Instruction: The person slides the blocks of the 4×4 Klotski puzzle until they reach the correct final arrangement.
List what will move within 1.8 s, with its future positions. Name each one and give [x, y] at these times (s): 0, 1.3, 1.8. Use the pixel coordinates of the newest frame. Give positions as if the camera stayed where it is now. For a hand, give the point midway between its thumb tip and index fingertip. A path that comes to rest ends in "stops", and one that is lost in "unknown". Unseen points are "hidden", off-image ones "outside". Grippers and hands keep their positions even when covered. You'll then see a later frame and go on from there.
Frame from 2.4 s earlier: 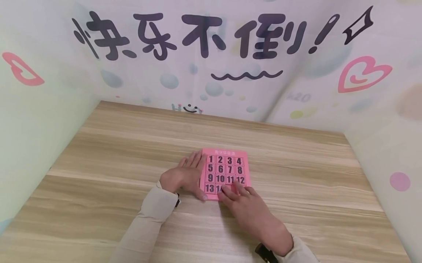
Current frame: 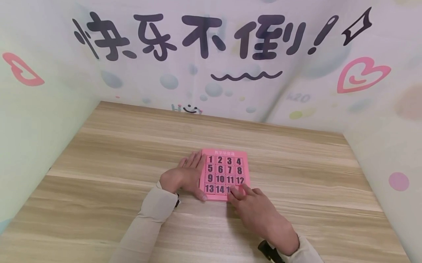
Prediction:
right hand: [230, 201] [236, 195] unknown

